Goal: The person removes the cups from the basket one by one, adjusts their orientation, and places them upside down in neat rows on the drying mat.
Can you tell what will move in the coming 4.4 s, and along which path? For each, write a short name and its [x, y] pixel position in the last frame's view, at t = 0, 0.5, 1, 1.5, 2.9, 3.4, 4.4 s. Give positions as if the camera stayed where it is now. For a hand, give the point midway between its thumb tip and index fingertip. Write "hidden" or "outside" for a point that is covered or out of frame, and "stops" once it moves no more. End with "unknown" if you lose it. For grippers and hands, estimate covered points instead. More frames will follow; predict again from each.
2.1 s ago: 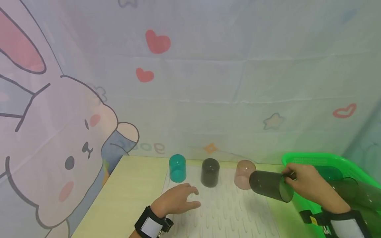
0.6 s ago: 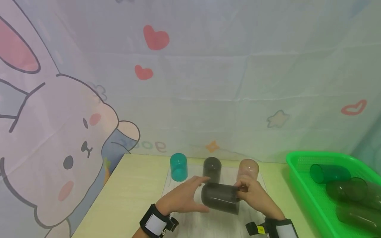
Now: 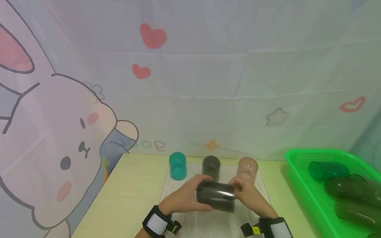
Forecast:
dark gray plastic cup: [215, 196] [214, 196] [207, 198] [190, 195] [173, 189] stops
left hand: [216, 187] [216, 187] [209, 189] [197, 185] [185, 178] [187, 176] [194, 179]

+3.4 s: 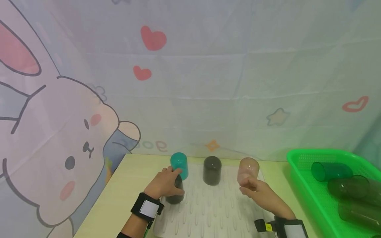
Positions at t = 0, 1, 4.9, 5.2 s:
left hand: [189, 176] [195, 179] [191, 184] [192, 185]
right hand: [240, 181] [262, 170] unknown

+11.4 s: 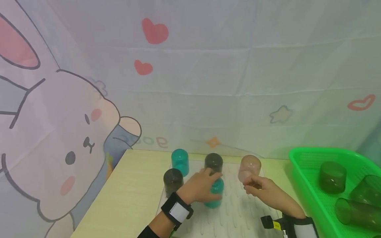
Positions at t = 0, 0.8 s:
left hand: [224, 180] [198, 176]
right hand: [244, 181] [278, 169]

